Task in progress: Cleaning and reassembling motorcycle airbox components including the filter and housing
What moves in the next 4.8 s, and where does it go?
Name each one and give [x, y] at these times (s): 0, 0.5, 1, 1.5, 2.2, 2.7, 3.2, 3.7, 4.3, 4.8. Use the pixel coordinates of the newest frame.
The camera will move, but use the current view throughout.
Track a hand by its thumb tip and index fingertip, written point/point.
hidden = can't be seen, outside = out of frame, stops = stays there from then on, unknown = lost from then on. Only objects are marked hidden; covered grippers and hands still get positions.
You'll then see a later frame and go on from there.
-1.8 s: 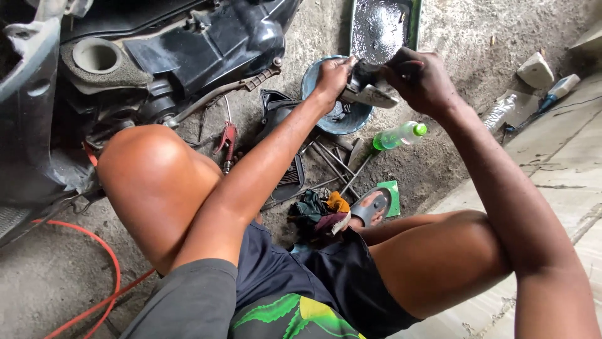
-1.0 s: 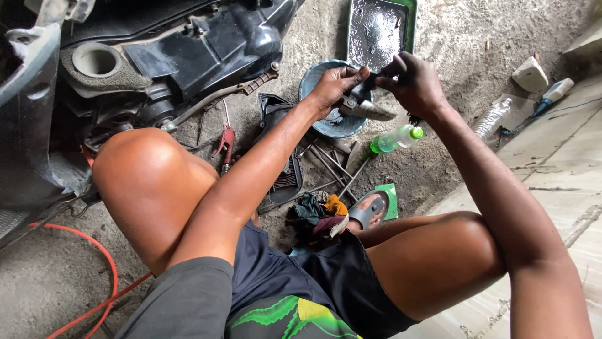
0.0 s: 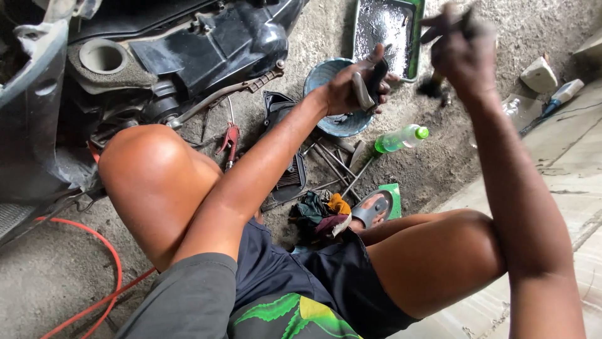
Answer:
silver and black metal footpeg bracket: [369, 87] [360, 84] [357, 86] [356, 81] [353, 85] [368, 104] [374, 103] [363, 94] [388, 42] [373, 84]
dark-handled paintbrush: [446, 61] [424, 58] [407, 67] [431, 53] [409, 78] [416, 90] [420, 90] [414, 93] [414, 58] [412, 71]
left hand: [376, 50]/[398, 80] [364, 40]/[399, 61] [363, 46]/[392, 75] [356, 47]/[393, 61] [353, 53]/[385, 73] [374, 75]/[382, 100] [379, 80]/[389, 100] [375, 65]/[391, 82] [404, 17]/[394, 45] [394, 66]/[373, 53]
right hand: [445, 13]/[424, 27] [418, 45]/[411, 51] [396, 64]/[397, 67] [421, 52]/[422, 56] [402, 70]/[412, 77] [392, 70]/[391, 81] [399, 69]/[397, 80] [391, 75]/[388, 79] [410, 42]/[400, 44] [402, 58]/[392, 49]

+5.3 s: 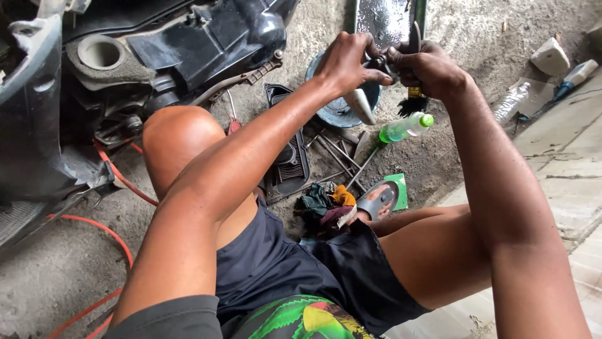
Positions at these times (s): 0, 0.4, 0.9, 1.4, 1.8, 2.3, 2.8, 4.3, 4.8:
silver and black metal footpeg bracket: [367, 92] [385, 87] [371, 88] [374, 69] [364, 59] [371, 63] [379, 69] [379, 56] [380, 55]
dark-handled paintbrush: [414, 70] [419, 64] [456, 12] [413, 55] [403, 64] [430, 45] [408, 52] [400, 40] [406, 37]
left hand: [387, 73]/[373, 55] [395, 58]/[379, 72] [372, 56]/[371, 70] [363, 36]/[355, 58] [348, 27]/[349, 50] [355, 34]/[355, 48] [374, 29]/[363, 53] [369, 17]/[369, 28] [372, 15]/[365, 24]
right hand: [396, 56]/[393, 58] [400, 48]/[398, 52] [480, 6]/[462, 6] [398, 59]/[400, 53] [398, 53]/[408, 65] [422, 40]/[426, 51] [403, 45]/[404, 54] [399, 31]/[398, 33] [396, 34]/[392, 41]

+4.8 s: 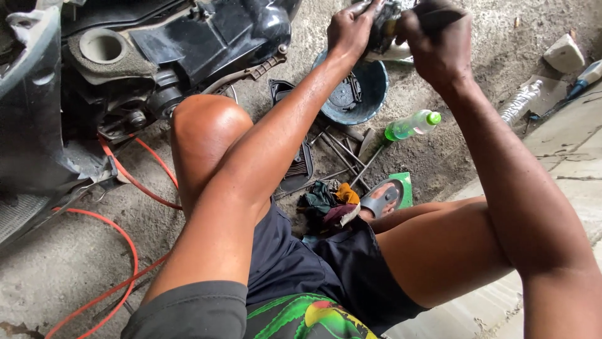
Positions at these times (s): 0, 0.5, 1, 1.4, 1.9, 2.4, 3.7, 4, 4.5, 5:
silver and black metal footpeg bracket: [386, 43] [388, 47] [387, 51] [389, 55] [388, 69] [384, 73] [374, 39] [378, 43] [379, 37] [380, 38]
dark-handled paintbrush: [412, 24] [414, 26] [416, 27] [414, 32] [445, 13] [440, 16] [449, 33] [419, 21] [428, 18] [412, 21]
left hand: [377, 1]/[369, 10] [380, 4]/[377, 28] [374, 11]/[372, 25] [380, 11]/[374, 21] [393, 34]/[390, 35] [393, 34]/[389, 40] outside/[357, 33] [348, 2]/[350, 37] outside/[361, 27] outside
right hand: [402, 20]/[397, 28] [407, 20]/[407, 26] [416, 18]/[412, 27] [413, 24]/[414, 28] outside/[434, 7] [436, 5]/[436, 11] [440, 20]/[450, 34] [401, 10]/[415, 29] [421, 22]/[409, 4] [390, 19]/[399, 5]

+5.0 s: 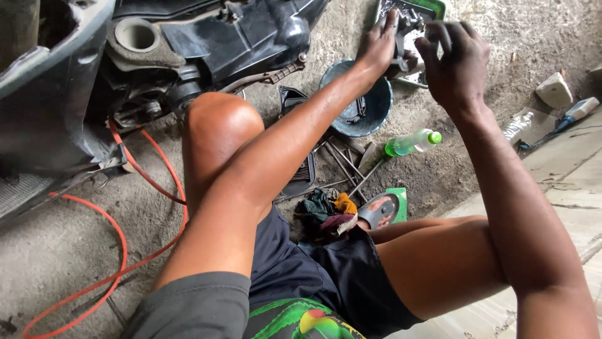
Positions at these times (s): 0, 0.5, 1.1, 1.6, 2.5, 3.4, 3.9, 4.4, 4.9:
silver and black metal footpeg bracket: [403, 58] [411, 84] [385, 76] [372, 100] [384, 95] [363, 58] [365, 64] [360, 66] [350, 73]
dark-handled paintbrush: [438, 47] [453, 74] [421, 75] [401, 93] [406, 99] [424, 54] [405, 55] [391, 64] [399, 63]
left hand: [389, 13]/[396, 16] [397, 36]/[387, 64] [375, 48]/[373, 41] [346, 96]/[375, 77] [369, 102]/[374, 101] [370, 68]/[369, 72] [370, 80]/[370, 80] [368, 85]/[364, 80] [352, 97]/[353, 85]
right hand: [417, 43]/[427, 32] [425, 60]/[427, 58] [393, 63]/[398, 55] [374, 92]/[377, 93] [389, 74]/[387, 85] [420, 47]/[417, 51] [400, 52]/[397, 53] [390, 57]/[388, 59] [392, 62]/[389, 66]

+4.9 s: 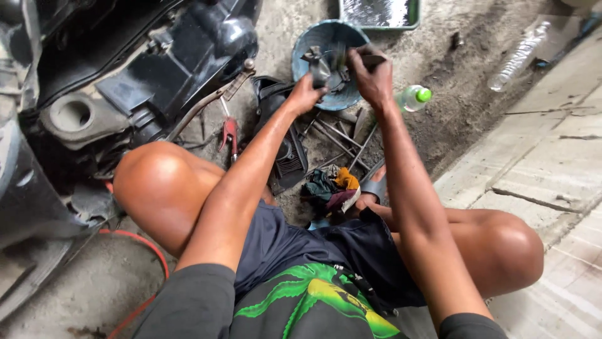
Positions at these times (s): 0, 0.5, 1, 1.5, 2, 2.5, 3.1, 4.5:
silver and black metal footpeg bracket: [319, 68] [327, 75] [325, 72] [325, 73] [317, 80] [314, 68] [331, 79] [329, 65]
dark-handled paintbrush: [357, 59] [346, 76] [363, 81] [351, 85] [346, 92] [341, 94] [344, 92] [386, 102]
left hand: [327, 94]/[326, 78] [330, 98]/[329, 90] [331, 97]/[330, 83] [330, 98]/[329, 87] [294, 56]/[330, 77] [311, 57]/[327, 66] [334, 88]/[337, 94] [326, 88]/[327, 74]
right hand: [349, 61]/[347, 65] [346, 71]/[346, 74] [353, 71]/[353, 70] [343, 78]/[343, 79] [338, 75]/[339, 82] [335, 75]/[338, 81] [342, 71]/[341, 77] [378, 85]/[378, 90]

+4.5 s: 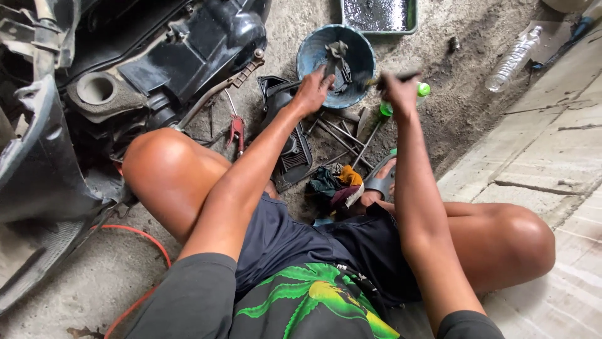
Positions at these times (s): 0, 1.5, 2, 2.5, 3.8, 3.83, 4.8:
silver and black metal footpeg bracket: [335, 58] [366, 42] [335, 54] [327, 59] [330, 55] [329, 56] [338, 67]
dark-handled paintbrush: [391, 79] [334, 163] stops
green-capped plastic bottle of green liquid: [404, 99] [404, 99] [404, 99] [413, 90] [402, 70] stops
left hand: [333, 80]/[333, 68] [356, 32]/[375, 62] [356, 57]/[354, 69] [355, 78]/[351, 72] [357, 67]/[357, 67] [357, 64]/[356, 67] [332, 39]/[362, 54]
right hand: [382, 75]/[381, 79] [391, 41]/[383, 44] [458, 66]/[461, 61] [406, 87]/[427, 86] [405, 87]/[412, 59] [402, 87]/[412, 61] [401, 88]/[407, 62]

